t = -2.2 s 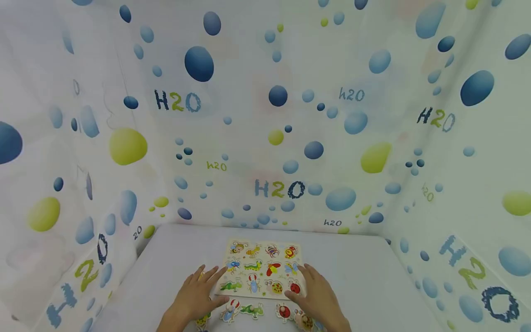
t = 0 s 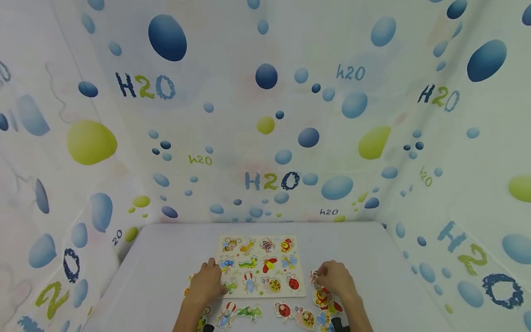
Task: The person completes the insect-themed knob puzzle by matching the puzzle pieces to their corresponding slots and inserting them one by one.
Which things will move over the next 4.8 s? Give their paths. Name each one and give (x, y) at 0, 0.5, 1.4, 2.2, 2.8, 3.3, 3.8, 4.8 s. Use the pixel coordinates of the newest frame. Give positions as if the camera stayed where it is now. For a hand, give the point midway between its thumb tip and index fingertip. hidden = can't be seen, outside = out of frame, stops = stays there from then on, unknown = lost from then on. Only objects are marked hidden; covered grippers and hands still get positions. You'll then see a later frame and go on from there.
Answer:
spider puzzle piece: (316, 278) (316, 277) (314, 273) (299, 260) (295, 259) (293, 258) (289, 258) (282, 257)
right hand: (312, 278) (310, 278) (310, 273) (295, 261) (290, 259) (288, 259) (284, 259) (278, 257)

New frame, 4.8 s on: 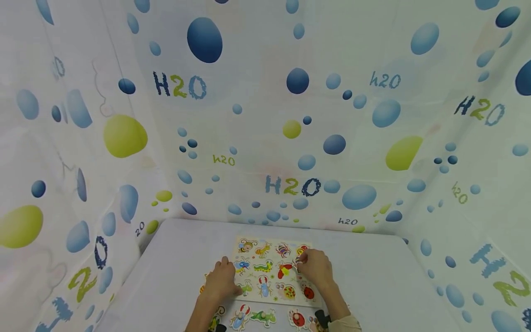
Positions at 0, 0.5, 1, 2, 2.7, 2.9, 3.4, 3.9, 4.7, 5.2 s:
spider puzzle piece: (298, 264) (296, 261) (293, 259) (287, 255) (283, 251) stops
right hand: (294, 263) (291, 262) (289, 261) (284, 256) (280, 254) (280, 253) (277, 252) stops

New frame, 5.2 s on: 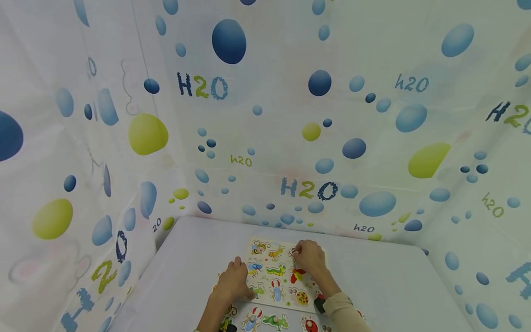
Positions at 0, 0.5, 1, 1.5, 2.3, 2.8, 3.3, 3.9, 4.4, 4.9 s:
right hand: (289, 253) (289, 253) (289, 254) (290, 252) (297, 258) (300, 260) (306, 264) (308, 269) (309, 275) (309, 283)

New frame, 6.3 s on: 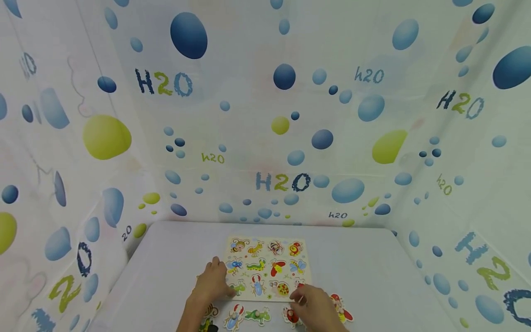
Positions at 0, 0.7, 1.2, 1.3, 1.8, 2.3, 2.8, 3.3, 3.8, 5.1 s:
red ladybug puzzle piece: (291, 315) (290, 314) (290, 315) (290, 315) (290, 314) (290, 313) (297, 303) (301, 297) (304, 292) (301, 286)
right hand: (284, 304) (282, 313) (282, 315) (282, 315) (282, 315) (283, 313) (291, 303) (295, 298) (298, 293) (296, 287)

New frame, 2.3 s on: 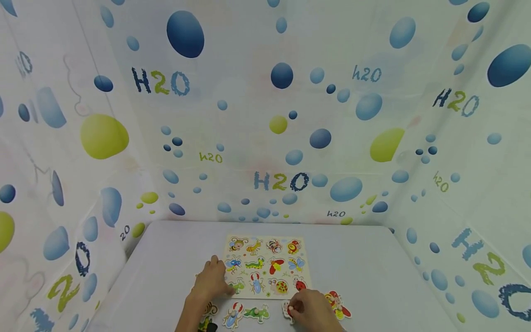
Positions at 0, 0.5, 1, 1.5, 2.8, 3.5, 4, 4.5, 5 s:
red ladybug puzzle piece: (289, 311) (296, 300) (300, 294) (303, 289) (300, 284) stops
right hand: (282, 310) (290, 301) (294, 296) (296, 291) (294, 284) stops

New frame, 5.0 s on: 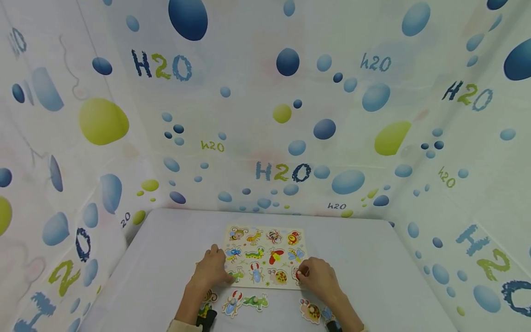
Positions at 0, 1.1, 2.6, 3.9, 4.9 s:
right hand: (292, 275) (296, 277) (302, 302) (304, 312) (305, 311)

